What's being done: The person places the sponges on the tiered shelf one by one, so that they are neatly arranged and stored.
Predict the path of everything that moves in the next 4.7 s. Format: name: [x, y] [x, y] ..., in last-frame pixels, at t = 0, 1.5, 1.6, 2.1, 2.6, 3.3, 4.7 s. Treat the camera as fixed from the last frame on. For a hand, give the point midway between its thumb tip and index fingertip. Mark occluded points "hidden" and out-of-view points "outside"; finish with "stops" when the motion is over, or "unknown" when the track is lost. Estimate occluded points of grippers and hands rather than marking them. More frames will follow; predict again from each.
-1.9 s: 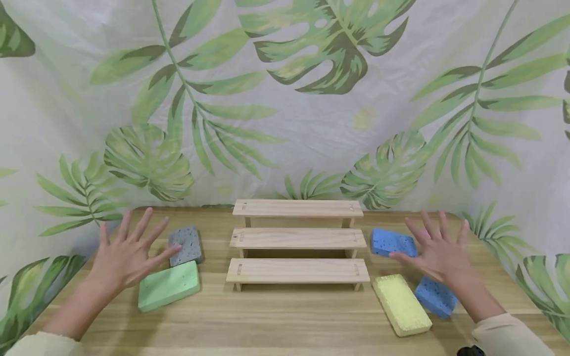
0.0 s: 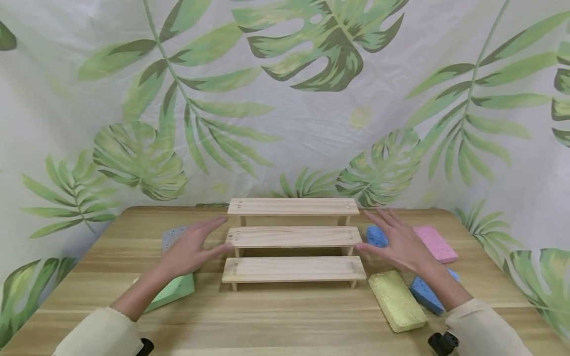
blue speckled sponge: [379, 237] [379, 237] [379, 237] [386, 244] [384, 241] [385, 221] [360, 199]
right hand: [350, 226] [378, 235] [379, 237] [379, 243] [376, 240] [379, 222] [358, 202]

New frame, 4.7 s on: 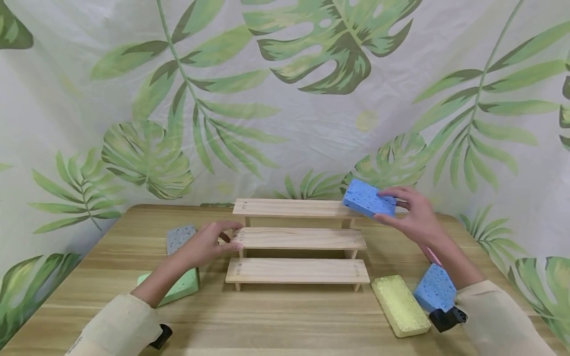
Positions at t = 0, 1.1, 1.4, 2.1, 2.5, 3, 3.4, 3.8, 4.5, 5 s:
blue speckled sponge: [369, 201] [337, 206] [332, 204] [319, 205] [310, 205] [300, 203] [292, 201] [284, 199] [277, 200] [276, 200]
right hand: [364, 205] [333, 209] [328, 208] [315, 207] [306, 206] [295, 205] [287, 204] [280, 201] [272, 203] [272, 203]

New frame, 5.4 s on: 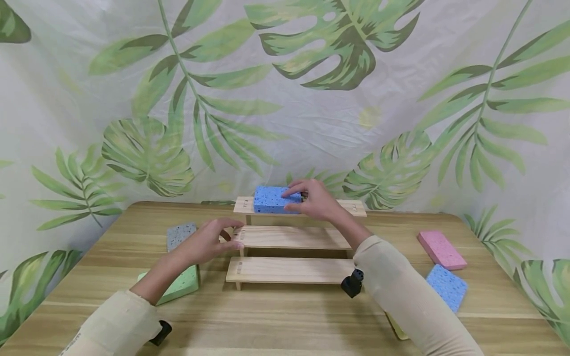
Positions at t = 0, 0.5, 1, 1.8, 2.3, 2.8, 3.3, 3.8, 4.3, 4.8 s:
yellow sponge: [397, 328] [397, 328] [397, 328] [397, 328] [397, 328] [397, 328] [396, 294] [390, 262] [389, 257] [395, 237]
right hand: [272, 203] [274, 202] [301, 208] [346, 216] [365, 227] [376, 278] [379, 264] [382, 248] [385, 251] [393, 234]

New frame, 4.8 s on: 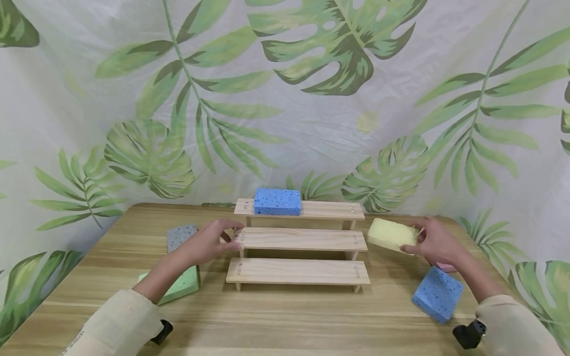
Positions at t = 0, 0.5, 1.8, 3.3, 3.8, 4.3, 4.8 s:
yellow sponge: [392, 235] [392, 211] [340, 202] [329, 203] stops
right hand: [390, 236] [391, 216] [340, 206] [330, 203] stops

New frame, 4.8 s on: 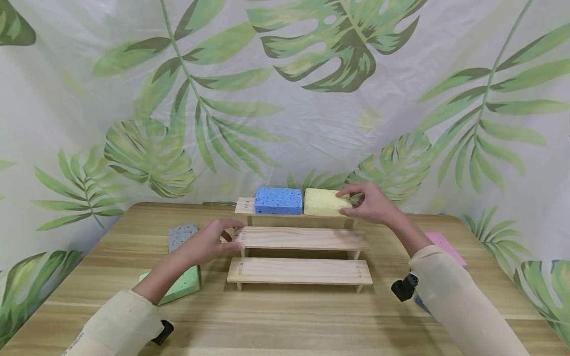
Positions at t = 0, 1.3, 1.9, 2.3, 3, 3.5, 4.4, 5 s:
pink sponge: [444, 247] [444, 247] [444, 247] [444, 247] [443, 253] [438, 250] [408, 223] [407, 214]
right hand: [327, 203] [338, 196] [360, 210] [386, 221] [431, 239] [430, 249] [401, 227] [403, 215]

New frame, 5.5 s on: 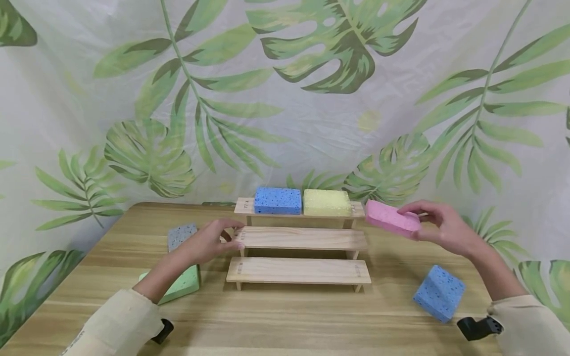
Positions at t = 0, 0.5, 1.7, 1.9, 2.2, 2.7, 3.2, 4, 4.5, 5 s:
pink sponge: [393, 220] [378, 220] [334, 237] [325, 239] [318, 240] [305, 241] [297, 239] [283, 237] [276, 235] [276, 235]
right hand: [391, 222] [376, 224] [336, 243] [328, 244] [322, 245] [309, 246] [302, 243] [288, 242] stops

